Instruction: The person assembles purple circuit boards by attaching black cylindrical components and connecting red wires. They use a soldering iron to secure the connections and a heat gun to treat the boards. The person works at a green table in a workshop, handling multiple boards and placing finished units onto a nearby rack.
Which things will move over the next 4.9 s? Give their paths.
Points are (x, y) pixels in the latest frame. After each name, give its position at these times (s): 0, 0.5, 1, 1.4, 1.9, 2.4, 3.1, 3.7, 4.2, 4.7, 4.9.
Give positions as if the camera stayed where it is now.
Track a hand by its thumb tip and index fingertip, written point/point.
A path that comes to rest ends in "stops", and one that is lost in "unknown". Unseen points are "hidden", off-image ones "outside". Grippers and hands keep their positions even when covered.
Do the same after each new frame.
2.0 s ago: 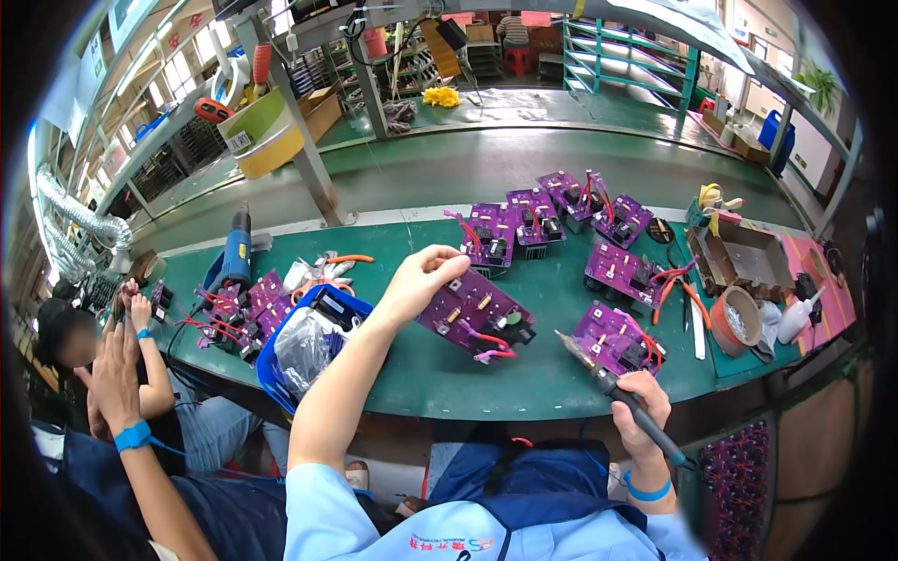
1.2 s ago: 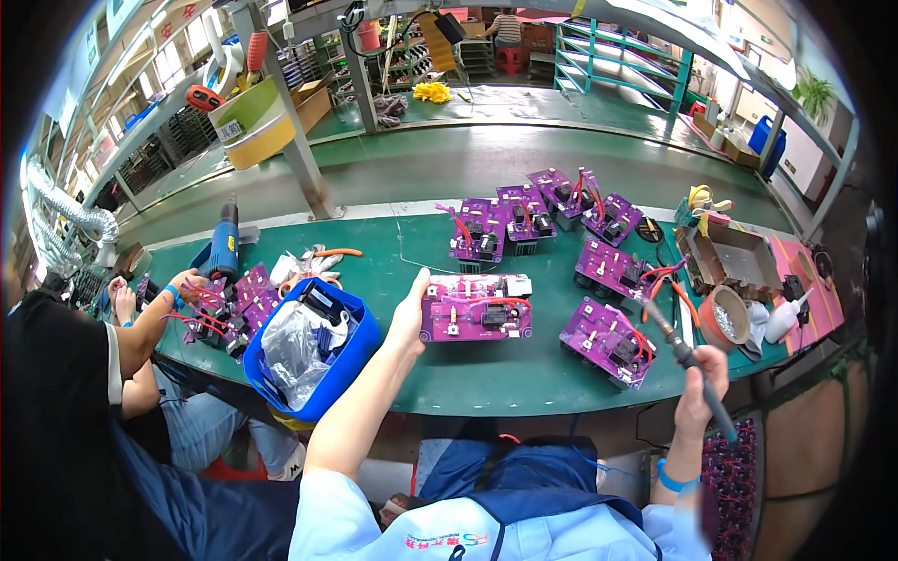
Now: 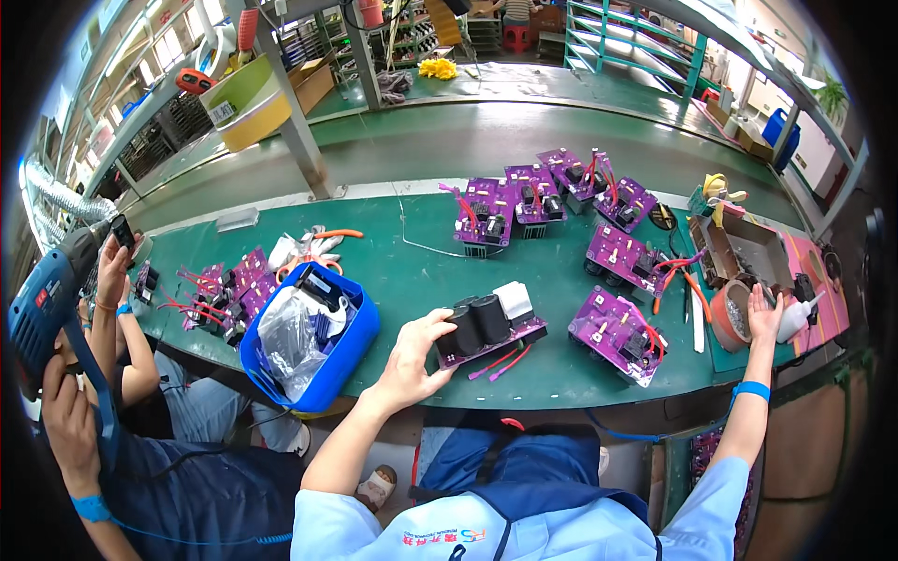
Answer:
purple circuit board with red wires: (490, 330) (491, 337) (490, 346) (499, 351) (467, 302) (469, 336) (470, 354) (482, 332) (488, 355) (525, 373) (486, 320)
purple circuit board with red wires: (617, 334) (617, 334) (617, 334) (617, 334) (617, 334) (617, 334) (613, 331) (607, 319) (590, 318) (571, 313) (584, 325)
left hand: (449, 365)/(452, 326) (459, 368)/(464, 319) (467, 386)/(462, 335) (495, 378)/(493, 328) (458, 343)/(482, 318) (456, 362)/(439, 292) (458, 381)/(471, 328) (468, 367)/(481, 339) (483, 393)/(495, 354) (512, 403)/(526, 362) (455, 294)/(452, 268)
right hand: (780, 291)/(766, 286) (778, 297)/(763, 291) (689, 339)/(689, 326) (668, 355)/(675, 334) (631, 388)/(663, 324) (657, 355)/(662, 320) (651, 330)/(640, 329) (645, 315)/(636, 312) (610, 317)/(609, 298) (539, 369)/(545, 346) (535, 311)/(543, 302)

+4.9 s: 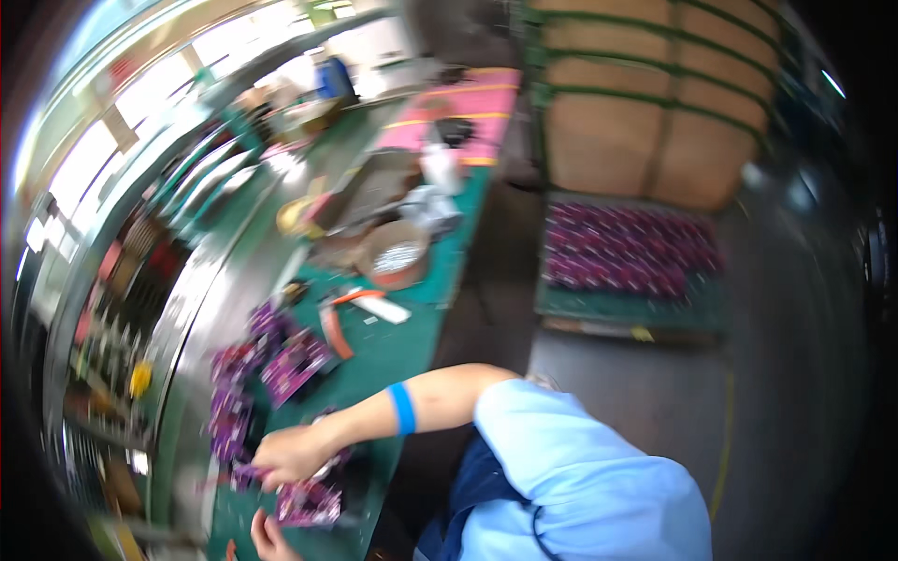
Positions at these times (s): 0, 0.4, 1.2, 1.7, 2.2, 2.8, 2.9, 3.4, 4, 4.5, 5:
purple circuit board with red wires: (310, 501) (451, 390) (709, 317) (700, 310) (699, 311) (700, 306) (698, 306) (696, 296) stops
purple circuit board with red wires: (320, 446) (508, 303) (728, 299) (720, 294) (718, 300) (718, 300) (714, 298) (713, 288) stops
left hand: (274, 519)/(258, 509) (321, 480)/(310, 473) (492, 308)/(470, 285) (504, 297)/(486, 275) (507, 293)/(493, 272) (504, 295)/(492, 272) (504, 293)/(493, 271) (503, 291)/(494, 269) (497, 290)/(490, 268) (494, 289)/(490, 266) (486, 294)/(482, 270)
right hand: (280, 493)/(283, 478) (487, 321)/(492, 326) (715, 288)/(720, 291) (708, 296)/(715, 292) (733, 325)/(732, 335) (715, 315)/(713, 320) (713, 316)/(710, 320) (712, 317)/(711, 321) (693, 293)/(704, 288) (692, 294)/(701, 290) (693, 293)/(706, 285)

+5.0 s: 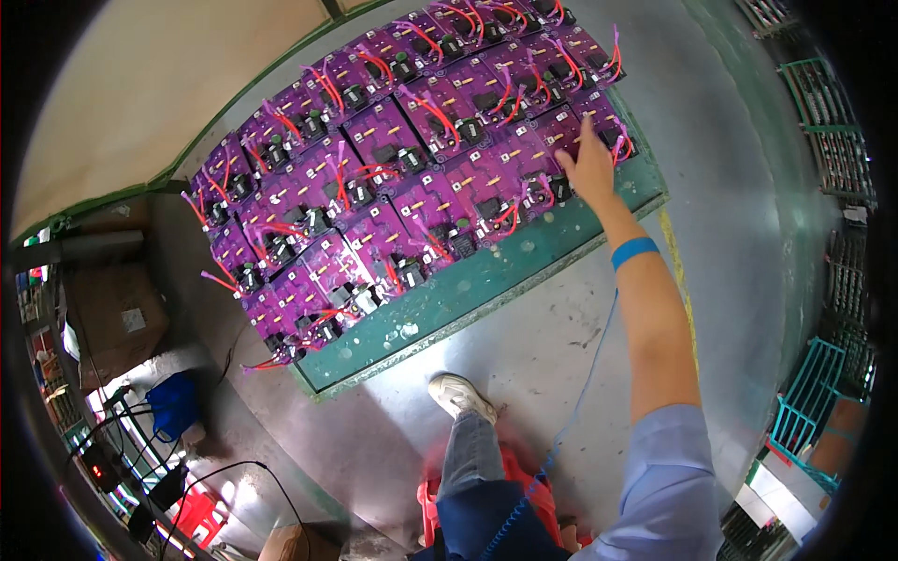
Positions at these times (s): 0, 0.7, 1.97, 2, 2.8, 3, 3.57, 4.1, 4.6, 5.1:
left hand: (268, 556)/(238, 554) outside outside outside outside outside outside outside outside outside
right hand: (559, 152)/(584, 122) outside outside outside outside outside outside outside outside outside

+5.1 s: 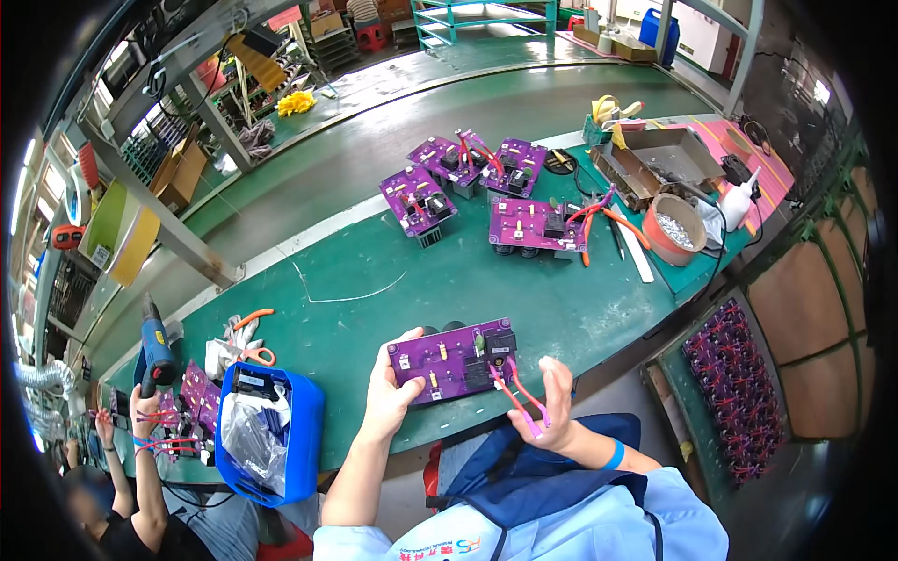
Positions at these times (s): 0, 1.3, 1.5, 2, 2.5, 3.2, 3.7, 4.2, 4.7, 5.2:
purple circuit board with red wires: (453, 362) (484, 346) (483, 340) (480, 323) (474, 306) (514, 340) (564, 313) (560, 331) (558, 332) (543, 270)
purple circuit board with red wires: (417, 201) (417, 201) (417, 201) (417, 201) (417, 201) (417, 201) (418, 202) (406, 221) stops
purple circuit board with red wires: (537, 226) (537, 226) (537, 226) (537, 226) (537, 226) (537, 226) (537, 226) (541, 226) (529, 231) (438, 321)
left hand: (424, 383)/(416, 334) (452, 351)/(440, 307) (454, 327)/(442, 305) (429, 278)/(447, 298) (433, 262)/(450, 292) (410, 258)/(420, 258) (409, 196)/(412, 196) (522, 255)/(526, 206) (536, 258)/(549, 209) (452, 349)/(443, 308)
right hand: (507, 413)/(543, 370) (482, 325)/(476, 332) (478, 308)/(477, 323) (499, 319)/(479, 315) (488, 301)/(482, 314) (521, 326)/(531, 316) (572, 321)/(579, 300) (567, 366)/(552, 314) (559, 367)/(548, 317) (538, 300)/(541, 253)

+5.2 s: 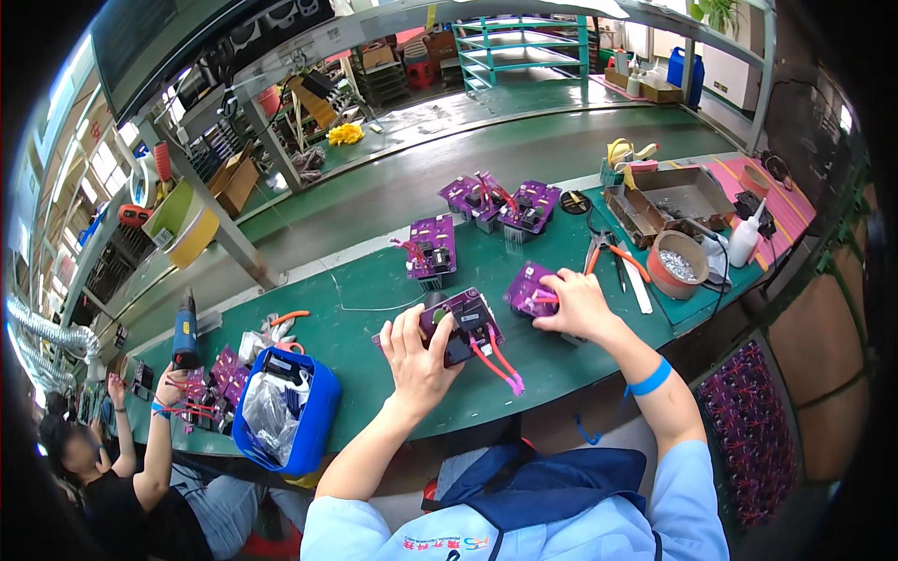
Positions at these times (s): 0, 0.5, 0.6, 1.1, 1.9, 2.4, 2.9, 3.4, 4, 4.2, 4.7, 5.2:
purple circuit board with red wires: (547, 297) (557, 271) stops
purple circuit board with red wires: (446, 331) (461, 371) (460, 369) (459, 372) (464, 371) (462, 370) (461, 370) (459, 371) (461, 372) (460, 369) (460, 378) (458, 381)
black tweezers: (619, 272) (619, 272) (619, 272) (619, 272) (619, 272) (619, 272) hidden hidden (603, 223) (596, 209) (529, 360) (515, 366)
left hand: (457, 358)/(448, 317) (470, 411)/(471, 341) (476, 411)/(475, 341) (485, 402)/(480, 349) (456, 417)/(432, 349) (486, 409)/(494, 348) (479, 409)/(494, 369) (478, 410)/(493, 364) (481, 405)/(482, 341) (482, 403)/(474, 336) (489, 408)/(480, 347) (489, 408)/(471, 345)
right hand: (541, 324)/(547, 283) (531, 348)/(521, 324) (511, 385)/(495, 359) (488, 362)/(485, 359) (532, 360)/(523, 332) (642, 289)/(642, 285) (616, 254)/(618, 251) (584, 258)/(583, 260) (592, 213)/(594, 214) (594, 203)/(594, 191) (558, 367)/(541, 358) (539, 369)/(527, 362)

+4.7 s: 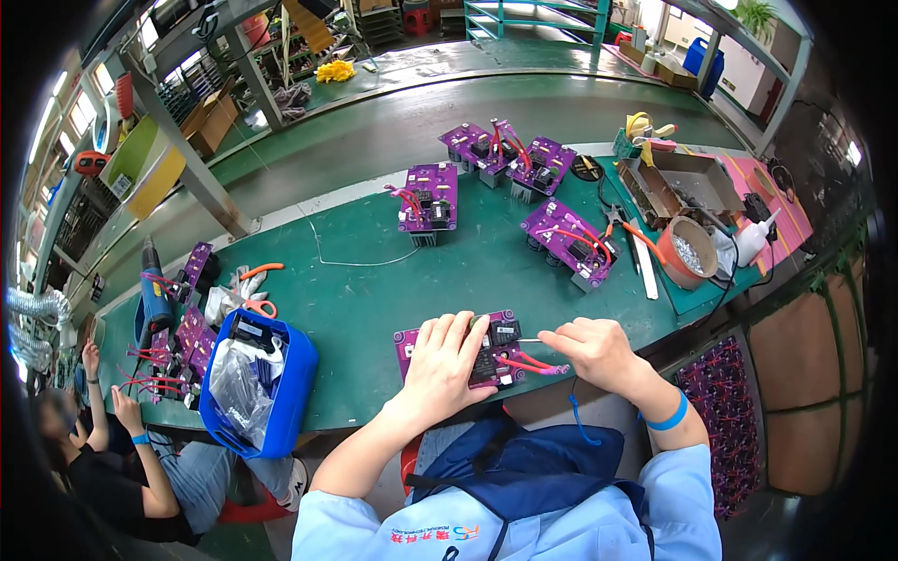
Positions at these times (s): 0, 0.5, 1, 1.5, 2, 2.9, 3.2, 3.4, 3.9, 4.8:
purple circuit board with red wires: (457, 352) (455, 355) (459, 345) (461, 339) (462, 342) (456, 346) (470, 364) (473, 360) (477, 355) (485, 324)
black tweezers: (540, 341) (524, 345) (567, 301) (576, 332) (627, 298) (637, 297) stops
left hand: (487, 387)/(485, 320) (487, 388)/(476, 318) (486, 379)/(472, 300) (483, 377)/(474, 300) (467, 388)/(445, 321) (431, 382)/(400, 320) (436, 394)/(419, 323) (443, 393)/(430, 322) (433, 307)/(451, 319) (459, 272)/(462, 309)
right hand: (567, 349)/(550, 338) (545, 349)/(534, 340) (572, 325)/(558, 318) (572, 338)/(568, 328) (638, 302)/(635, 293) (469, 354)/(450, 332) (482, 369)/(458, 333) (480, 355)/(459, 335) (493, 319)/(480, 332) (504, 310)/(485, 333)

